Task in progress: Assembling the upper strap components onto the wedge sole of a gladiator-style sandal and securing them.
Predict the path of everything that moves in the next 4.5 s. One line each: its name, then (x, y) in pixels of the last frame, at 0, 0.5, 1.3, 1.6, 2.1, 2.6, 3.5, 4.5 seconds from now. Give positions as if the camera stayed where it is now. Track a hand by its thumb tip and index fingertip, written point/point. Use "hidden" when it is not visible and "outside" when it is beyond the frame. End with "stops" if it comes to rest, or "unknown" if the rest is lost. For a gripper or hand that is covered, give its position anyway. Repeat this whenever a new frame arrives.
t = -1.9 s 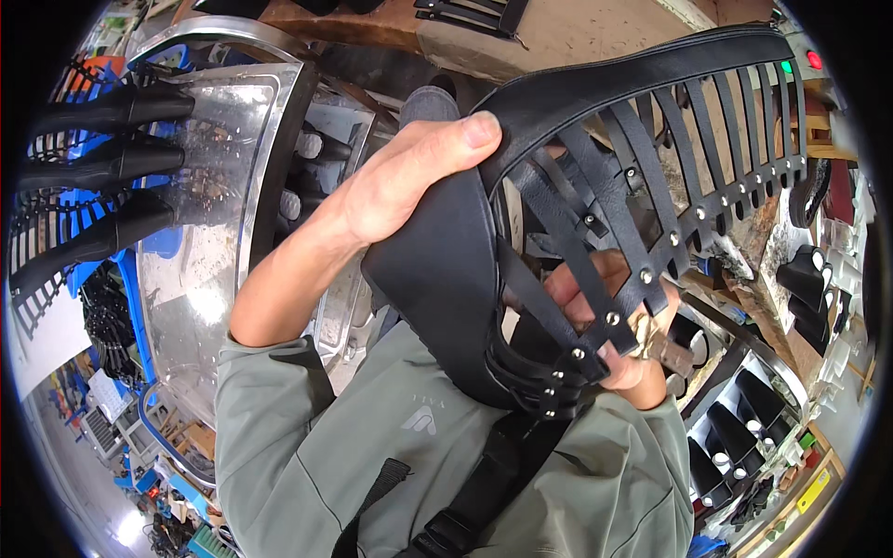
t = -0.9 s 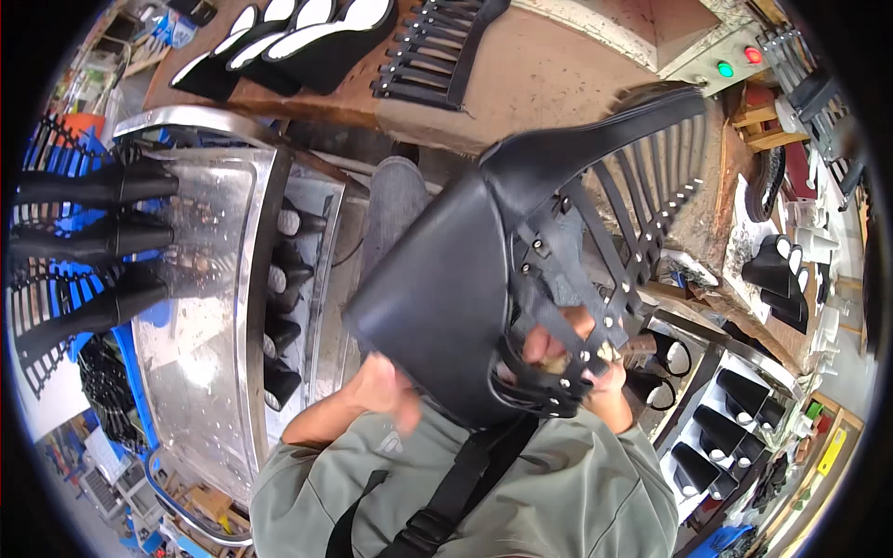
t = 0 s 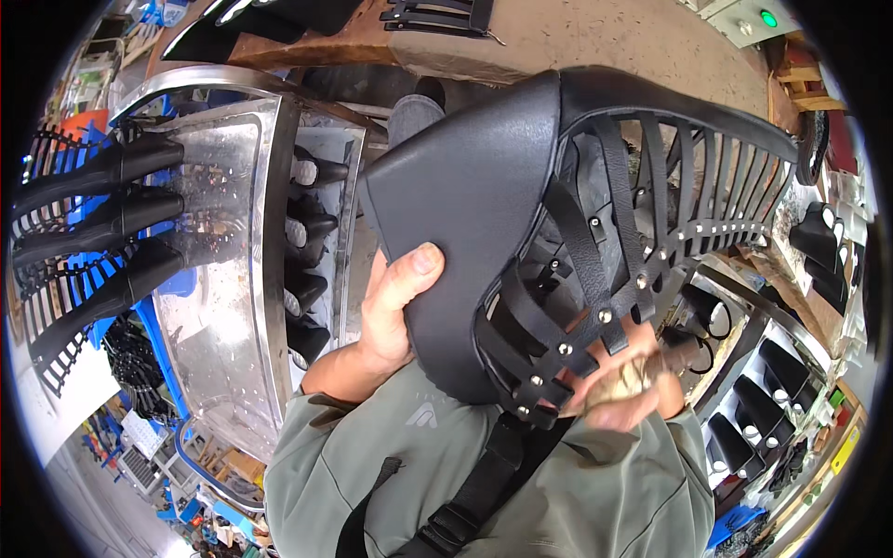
black gladiator wedge sandal: (544, 230) (608, 273) outside hidden outside hidden (161, 478) (102, 362)
wooden-handled hammer: (631, 377) (670, 246) (676, 95) (706, 119) stops
left hand: (430, 244)/(469, 219) (457, 259)/(486, 208) (410, 36)/(529, 22) (504, 53)/(604, 57) (468, 75)/(490, 15) (512, 252)/(572, 138) (195, 431)/(189, 436) (321, 75)/(274, 59)
right hand: (583, 416)/(566, 395) (574, 401)/(560, 382) (706, 124)/(712, 97) (558, 241)/(651, 150) (706, 255)/(750, 187) (691, 348)/(765, 229) (373, 203)/(346, 165) outside

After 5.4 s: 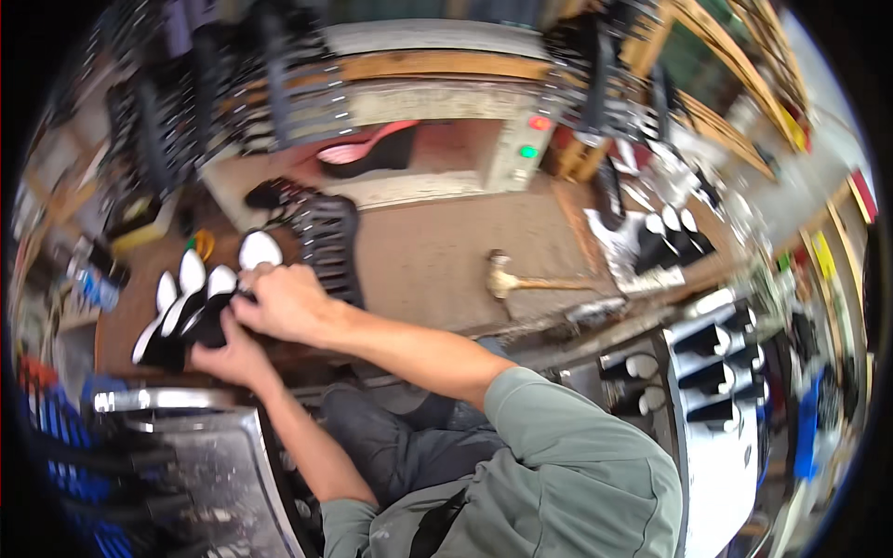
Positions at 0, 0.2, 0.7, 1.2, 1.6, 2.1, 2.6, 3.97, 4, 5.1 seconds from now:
black wedge sole with white top: (262, 272) (369, 273) (594, 236) (602, 231) stops
black wedge sole with white top: (207, 310) (254, 325) (552, 208) (564, 227) stops
black strappy sandal upper: (593, 77) (593, 77) (593, 77) (593, 77) (604, 78) (624, 89) (551, 218) (446, 391) (448, 385) (426, 400)
black wedge sole with white top: (368, 149) (368, 149) (368, 149) (368, 149) (368, 149) (368, 149) (368, 149) (368, 149) (368, 149) (445, 265)
left hand: (226, 307)/(208, 328) (264, 352)/(218, 368) (574, 231)/(542, 207) (586, 272)/(561, 226) (319, 269)/(303, 250) (264, 210)/(259, 214) (270, 174)/(286, 188) (444, 397)/(441, 374) (443, 394)/(441, 371) (423, 410)/(378, 360)
right hand: (248, 306)/(259, 289) (404, 332)/(402, 285) (621, 249)/(628, 235) (521, 291)/(524, 264) (593, 60)/(622, 58) (613, 69)/(613, 43) (584, 185)/(578, 178) (350, 225)/(356, 228) (345, 229)/(352, 231) (484, 261)/(497, 228)

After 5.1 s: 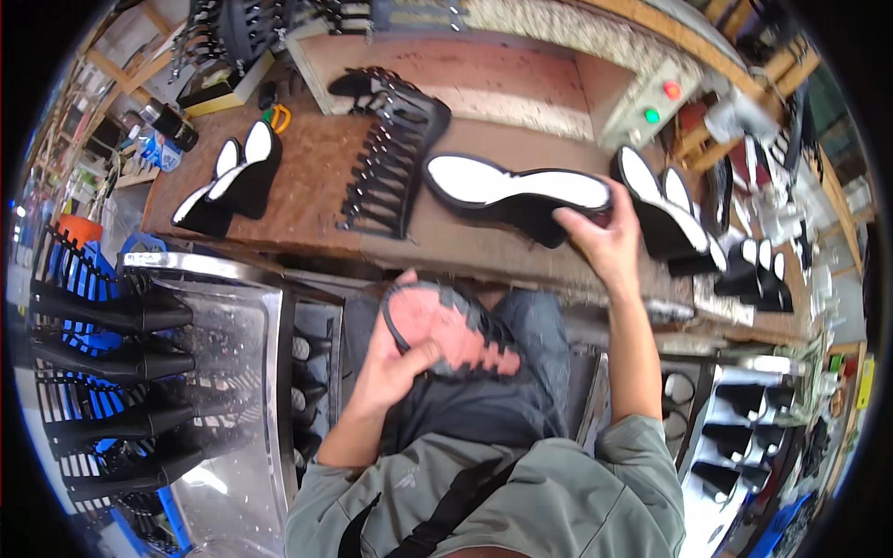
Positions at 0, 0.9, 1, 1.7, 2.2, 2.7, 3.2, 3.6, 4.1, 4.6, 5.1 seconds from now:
black strappy sandal upper: (453, 335) (677, 322) (662, 336) (554, 313) (547, 307) (548, 319) (550, 327) (555, 321) (558, 332) (557, 340) (558, 348)
black wedge sole with white top: (519, 195) (511, 218) (509, 220) (483, 184) (485, 197) (487, 205) (485, 210) (495, 206) (491, 216) (483, 221) (500, 224)
left hand: (445, 345)/(417, 276) (467, 193)/(409, 184) (459, 190)/(407, 177) (486, 186)/(483, 150) (500, 219)/(482, 155) (497, 226)/(487, 165) (494, 226)/(485, 165) (501, 229)/(502, 158) (504, 216)/(493, 162) (509, 222)/(493, 170) (510, 261)/(493, 174)
right hand: (563, 207)/(588, 178) (671, 230)/(660, 227) (652, 263)/(639, 257) (536, 265)/(538, 262) (532, 268)/(533, 255) (526, 275)/(529, 261) (524, 266)/(526, 256) (528, 247)/(532, 254) (530, 275)/(527, 254) (523, 278)/(527, 258) (532, 280)/(528, 267)

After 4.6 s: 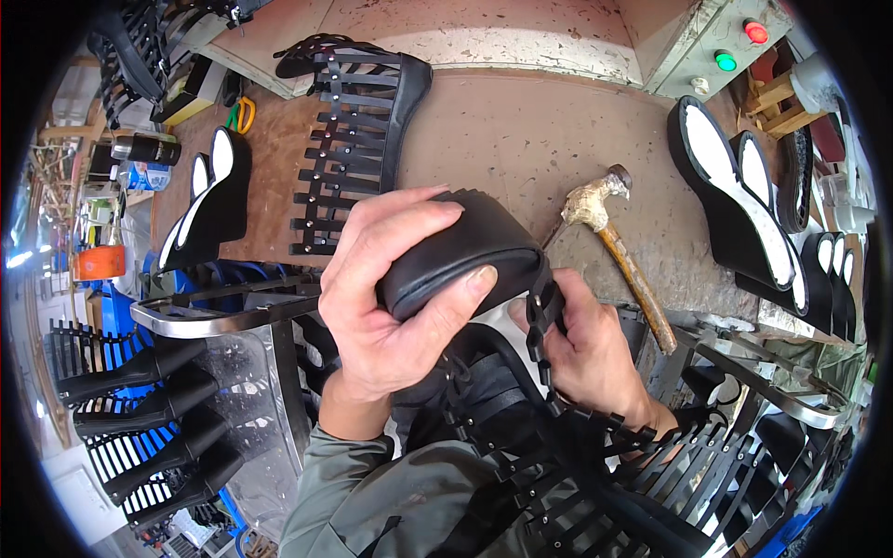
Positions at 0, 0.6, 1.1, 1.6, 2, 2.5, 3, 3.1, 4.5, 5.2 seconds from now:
black strappy sandal upper: (558, 418) (556, 426) (604, 399) (676, 250) (618, 491) outside (539, 548) (549, 545) outside (593, 487)
black wedge sole with white top: (463, 251) (485, 257) (446, 251) (491, 385) (482, 454) (455, 492) (451, 472) (453, 482) (461, 506) (441, 478)
left hand: (484, 280)/(445, 202) (484, 343)/(440, 219) (406, 270)/(372, 221) (466, 429)/(414, 399) (484, 462)/(501, 384) (449, 500)/(475, 444) (442, 513)/(466, 422) (452, 522)/(467, 443) (501, 548)/(479, 494) (483, 464)/(474, 411)
right hand: (528, 318)/(536, 285) (542, 316)/(539, 296) (595, 297)/(585, 279) (647, 245)/(633, 213) (556, 402)/(541, 417) outside/(470, 535) (490, 484)/(509, 459) (498, 482)/(531, 471) (516, 503)/(527, 487) (508, 467)/(512, 416)

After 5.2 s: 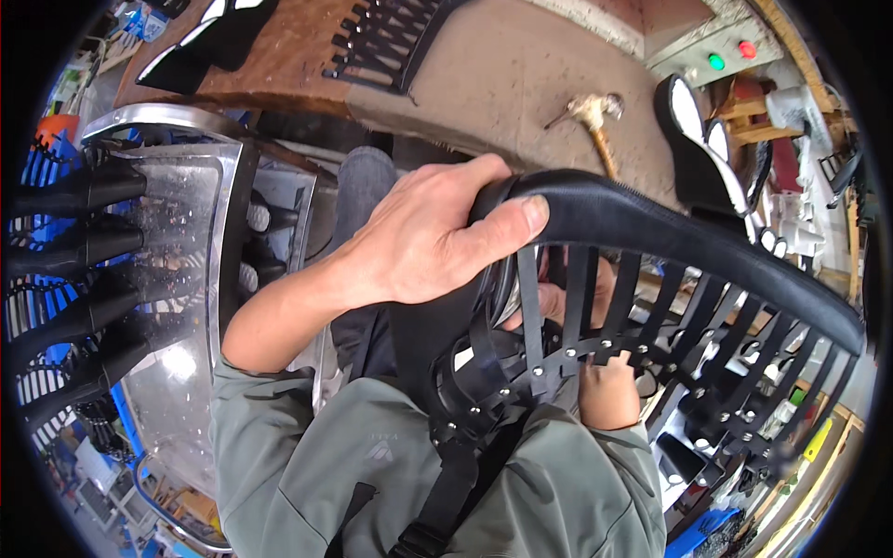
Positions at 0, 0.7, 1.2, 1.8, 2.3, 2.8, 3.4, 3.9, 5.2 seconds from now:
black strappy sandal upper: (628, 300) (604, 290) (600, 282) (606, 282) (618, 278) (615, 276) (350, 279) (336, 460) (361, 395)
black wedge sole with white top: (440, 307) (446, 329) (441, 330) (440, 334) (446, 336) (444, 329) (492, 267) (469, 335) (500, 259)
left hand: (550, 214)/(497, 213) (560, 250)/(487, 196) (534, 272)/(484, 191) (528, 255)/(494, 196) (520, 249)/(504, 199) (542, 248)/(496, 194) (477, 247)/(516, 231) (391, 384)/(414, 342) (451, 279)/(489, 131)
right hand: (517, 300)/(521, 245) (509, 279)/(515, 263) (513, 284)/(508, 278) (541, 288)/(527, 278) (524, 247)/(503, 243) (568, 258)/(532, 254) (498, 217)/(469, 177) (470, 374)/(476, 272) (525, 338)/(521, 203)

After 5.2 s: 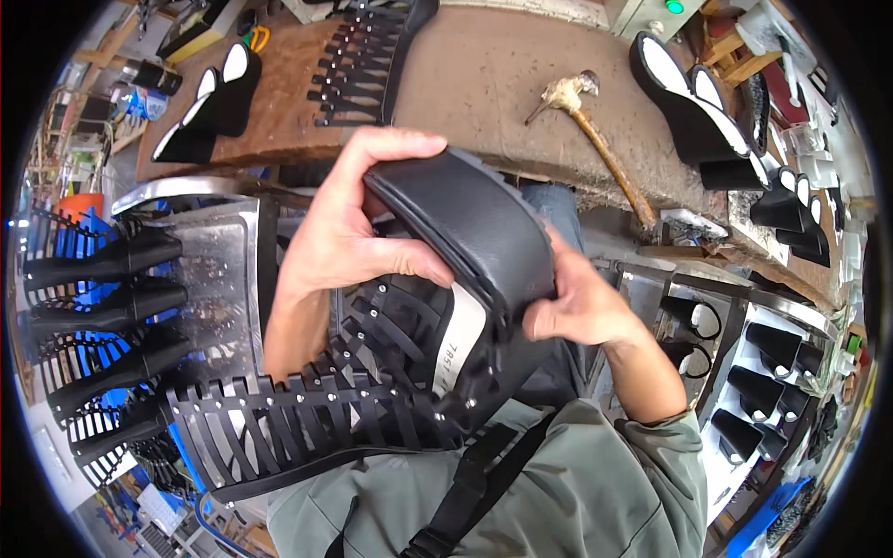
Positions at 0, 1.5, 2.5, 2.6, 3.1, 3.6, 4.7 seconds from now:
black strappy sandal upper: (370, 398) (405, 373) (325, 272) (534, 109) (528, 444) (513, 423) (508, 325)
black wedge sole with white top: (481, 258) (480, 269) (456, 237) (490, 233) (468, 279) (477, 248) (399, 295)
left hand: (441, 285)/(437, 145) (446, 286)/(453, 178) (396, 189)/(376, 134) (346, 163)/(384, 142) (417, 259)/(473, 233) (422, 270)/(476, 228) (370, 225)/(399, 218)
right hand: (515, 330)/(505, 202) (482, 328)/(510, 230) (491, 199)/(454, 209) (502, 182)/(452, 208) (496, 278)/(488, 161) (466, 310)/(495, 160) (697, 138)/(728, 126)

